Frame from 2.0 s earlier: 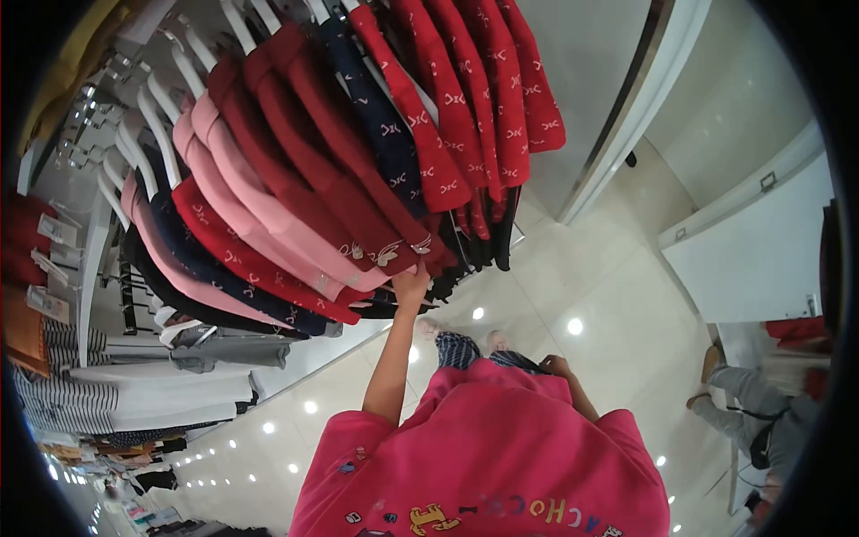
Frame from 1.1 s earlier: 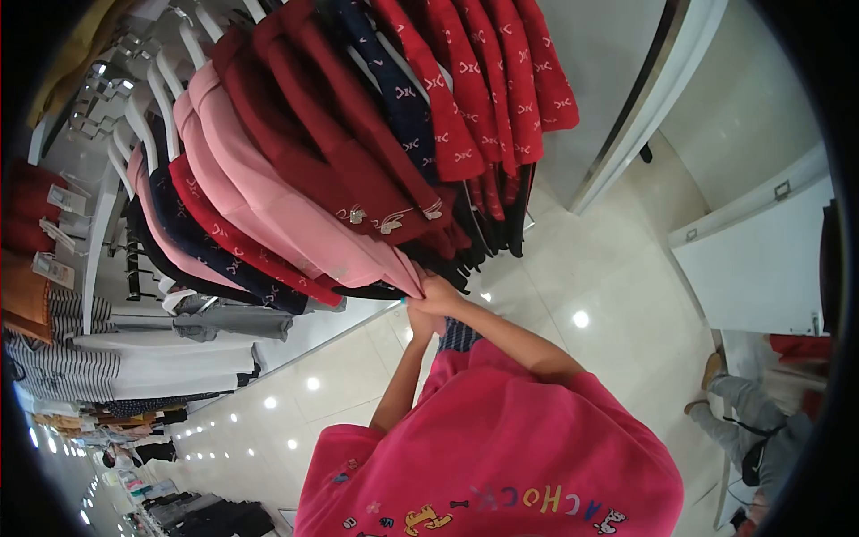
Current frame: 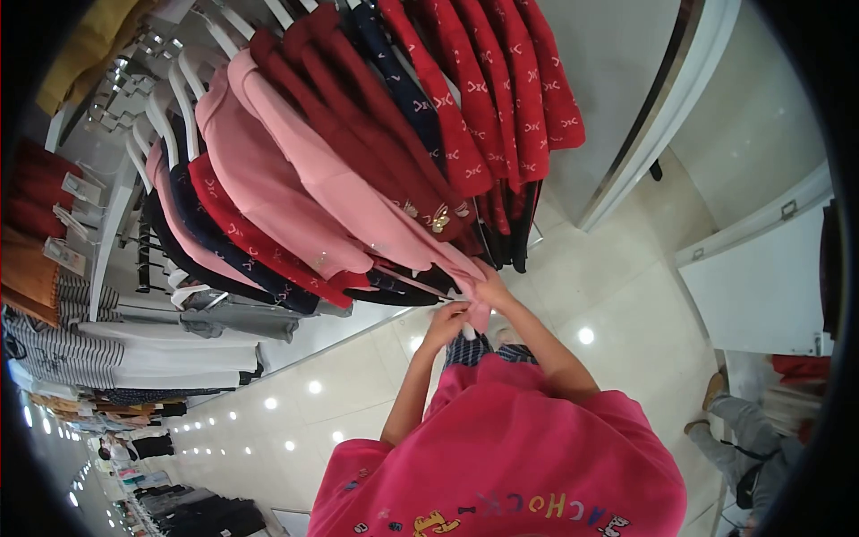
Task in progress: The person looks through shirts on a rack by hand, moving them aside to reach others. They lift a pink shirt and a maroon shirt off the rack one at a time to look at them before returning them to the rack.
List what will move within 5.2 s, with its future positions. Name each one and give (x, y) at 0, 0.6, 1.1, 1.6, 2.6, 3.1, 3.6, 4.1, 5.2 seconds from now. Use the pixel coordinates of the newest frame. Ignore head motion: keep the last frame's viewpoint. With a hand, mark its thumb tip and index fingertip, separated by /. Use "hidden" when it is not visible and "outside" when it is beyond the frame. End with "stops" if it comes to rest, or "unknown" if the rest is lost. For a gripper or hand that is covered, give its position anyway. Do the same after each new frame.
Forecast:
pink sequined polo shirt: (336, 188) (382, 193) (415, 209) (409, 208) (405, 219) (401, 217) (403, 214) (412, 215) (412, 213)
left hand: (463, 316)/(471, 303) (420, 219)/(417, 208) (416, 290)/(406, 270) (405, 313)/(415, 289) (482, 355)/(466, 308) (468, 345)/(448, 300) (467, 338)/(448, 292) (474, 337)/(455, 296) (438, 339)/(425, 310)
right hand: (467, 279)/(462, 258) (537, 318)/(528, 328) (572, 283)/(557, 298) (567, 272)/(553, 252) (512, 316)/(510, 300) (546, 280)/(533, 274) (559, 265)/(537, 270) (549, 281)/(537, 274) (529, 292)/(521, 271)

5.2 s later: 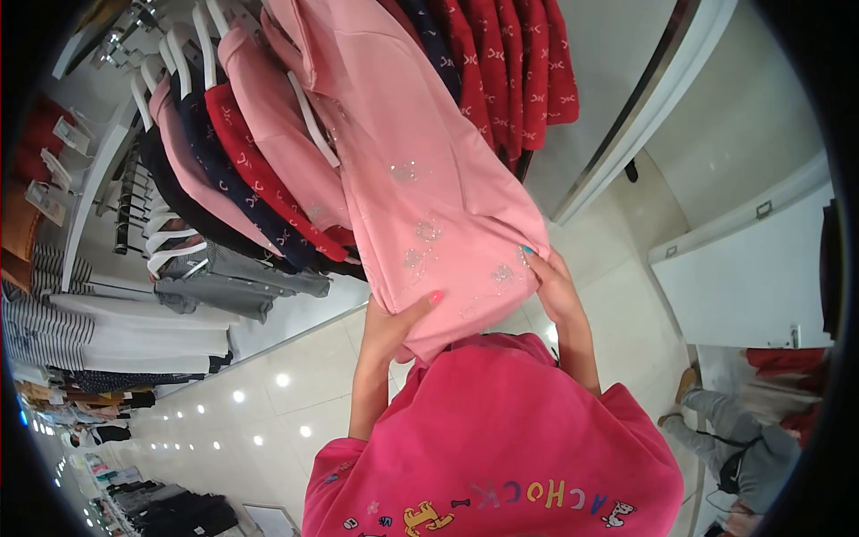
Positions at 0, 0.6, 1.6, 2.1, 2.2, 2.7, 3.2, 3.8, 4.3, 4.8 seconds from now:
pink sequined polo shirt: (416, 168) (415, 156) (418, 154) (422, 147) (425, 138) (419, 142) (436, 141) (441, 138) (443, 144) (448, 141)
left hand: (437, 294)/(421, 268) (407, 296)/(398, 284) (382, 291)/(379, 279) (379, 276)/(385, 270) (381, 269)/(388, 262) (377, 255)/(370, 243) (406, 258)/(403, 247) (401, 266)/(400, 258) (398, 266)/(397, 265) (404, 283)/(401, 284)
right hand: (524, 252)/(514, 235) (518, 263)/(513, 256) (539, 225)/(533, 212) (531, 233)/(528, 220) (530, 227)/(527, 213) (519, 220)/(522, 208) (553, 212)/(554, 202) (577, 205)/(571, 199) (575, 209)/(573, 202) (589, 209)/(584, 200)

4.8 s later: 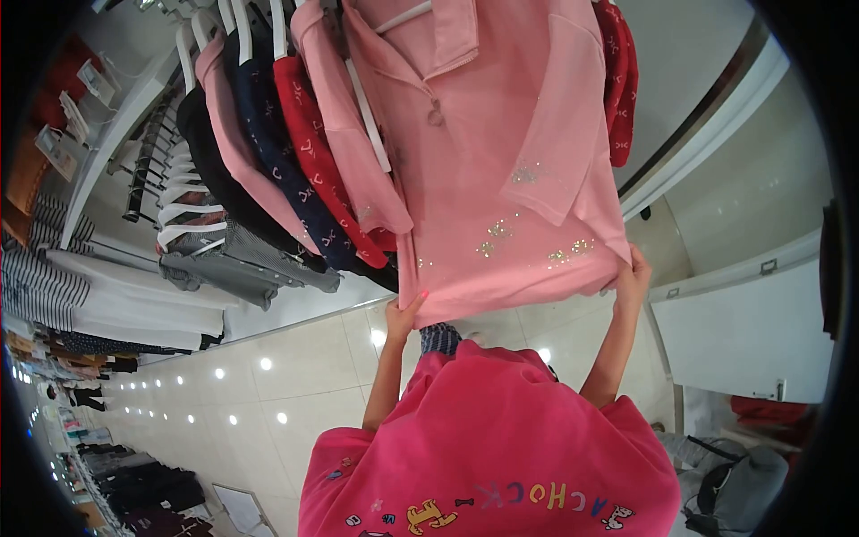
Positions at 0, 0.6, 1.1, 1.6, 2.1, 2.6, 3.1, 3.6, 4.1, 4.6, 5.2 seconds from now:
pink sequined polo shirt: (494, 161) (502, 160) (498, 159) (502, 131) (477, 128) (362, 158) (358, 170) (385, 143) stops
maroon embroidered polo shirt: hidden hidden hidden hidden hidden (456, 109) (456, 109) (470, 112) (552, 143) (476, 117) (510, 170)
left hand: (424, 294)/(420, 294) (427, 295)/(425, 299) (429, 305)/(429, 304) (442, 217)/(445, 192) (371, 242)/(364, 222) (418, 265)/(414, 251) (393, 281)/(394, 275) (402, 305)/(383, 284) (477, 174)/(471, 153) (486, 203)/(489, 200) (460, 212)/(453, 200)
right hand: (619, 250)/(615, 241) (629, 253)/(626, 247) (631, 249)/(629, 244) (631, 250)/(627, 244) (590, 273)/(585, 271) (461, 359)/(450, 356) (458, 234)/(481, 204) (527, 209)/(527, 190) (617, 236)/(612, 217) (492, 247)/(508, 233) (552, 320)/(562, 320)

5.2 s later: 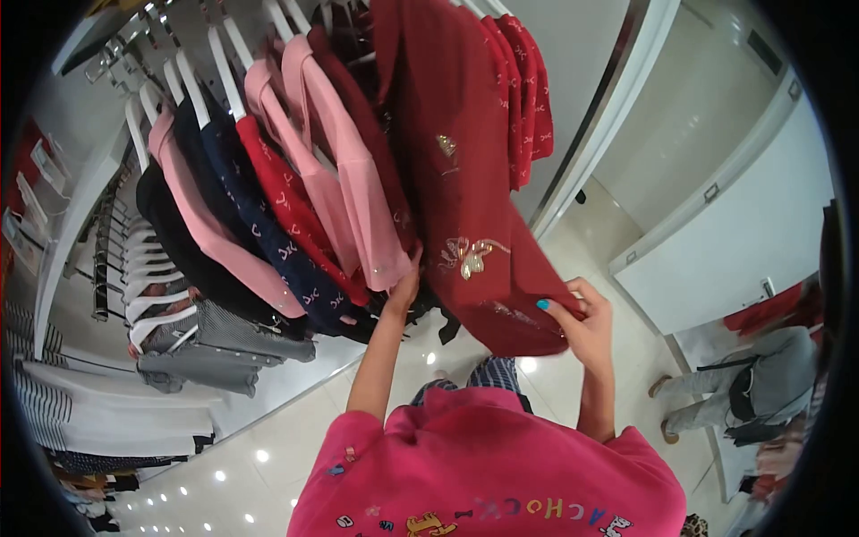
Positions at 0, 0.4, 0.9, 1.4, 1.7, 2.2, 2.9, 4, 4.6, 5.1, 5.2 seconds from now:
maroon embroidered polo shirt: (463, 188) (505, 186) (500, 188) (490, 199) (485, 201) (486, 195) (497, 196) (495, 197) (483, 204) (476, 170) (473, 172)
left hand: (418, 246)/(407, 238) (430, 244)/(418, 240) (433, 297)/(415, 285) (427, 296)/(418, 282) (425, 290)/(415, 283) (435, 284)/(426, 280) (441, 277)/(429, 273) (436, 273)/(426, 270) (412, 268)/(410, 270) (415, 261)/(404, 248) (402, 264)/(402, 242)
right hand: (545, 302)/(553, 300) (640, 270)/(634, 258) (630, 248)/(629, 241) (595, 297)/(591, 283) (586, 291)/(582, 263) (576, 283)/(572, 272) (580, 289)/(574, 276) (613, 269)/(601, 266) (608, 256)/(605, 241) (590, 249)/(590, 237) (591, 250)/(592, 241)

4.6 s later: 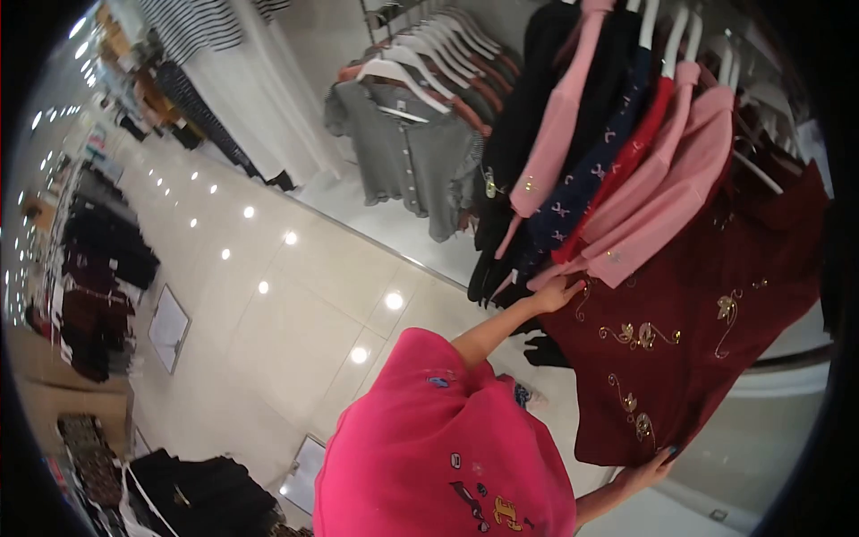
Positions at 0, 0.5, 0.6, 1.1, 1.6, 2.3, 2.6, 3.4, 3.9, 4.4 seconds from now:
maroon embroidered polo shirt: (685, 315) (702, 294) (700, 293) (694, 288) (707, 312) (707, 257) (666, 211) (733, 221) stops
left hand: (585, 285)/(578, 284) (582, 284)/(588, 268) (571, 274)/(591, 263) (624, 280)/(614, 269) (640, 369)/(653, 323) (622, 331)/(635, 273) (660, 311)/(681, 265) (707, 309)/(716, 286) (699, 308)/(691, 308) (695, 321)/(689, 291)
right hand: (672, 448)/(679, 438) (672, 429)/(680, 423) (675, 429)/(682, 426) (610, 418)/(620, 411) (554, 391)/(563, 382) (554, 388)/(558, 375) (547, 376)/(547, 364) (677, 336)/(683, 329) (685, 347)/(690, 345) (673, 359)/(676, 353)

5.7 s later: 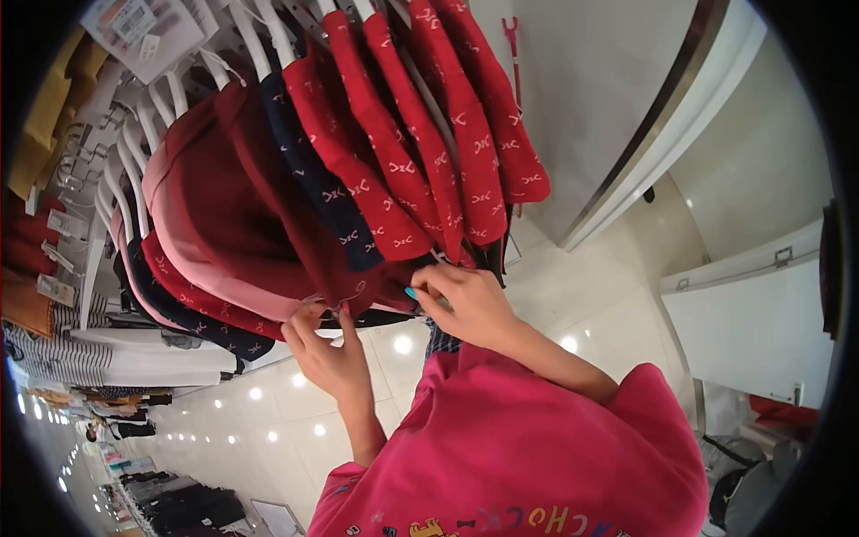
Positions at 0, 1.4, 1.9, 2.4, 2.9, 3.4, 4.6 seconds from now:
maroon embroidered polo shirt: (289, 208) (264, 174) stops
navy patterned shirt: (319, 181) (305, 163) (292, 151) stops
red patterned shirt: (352, 168) (345, 161) (338, 173) (333, 161) (328, 151) stops
red patterned shirt: (389, 148) (389, 148) (389, 148) (380, 132) (380, 147) (381, 138) (358, 137)
red patterned shirt: (427, 141) (427, 141) (427, 141) (412, 120) (411, 131) (408, 121) (398, 140)
left hand: (332, 305)/(325, 317) (363, 255)/(362, 261) (373, 260)/(361, 267) (383, 251)/(364, 206) (403, 259)/(402, 239) (418, 274)/(414, 262) (416, 249)/(418, 250)
right hand: (420, 295)/(428, 287) (410, 288)/(402, 267) (409, 288)/(407, 276) (446, 251)/(435, 228) (443, 266)/(432, 254) (431, 277)/(429, 251) (462, 199)/(491, 201)

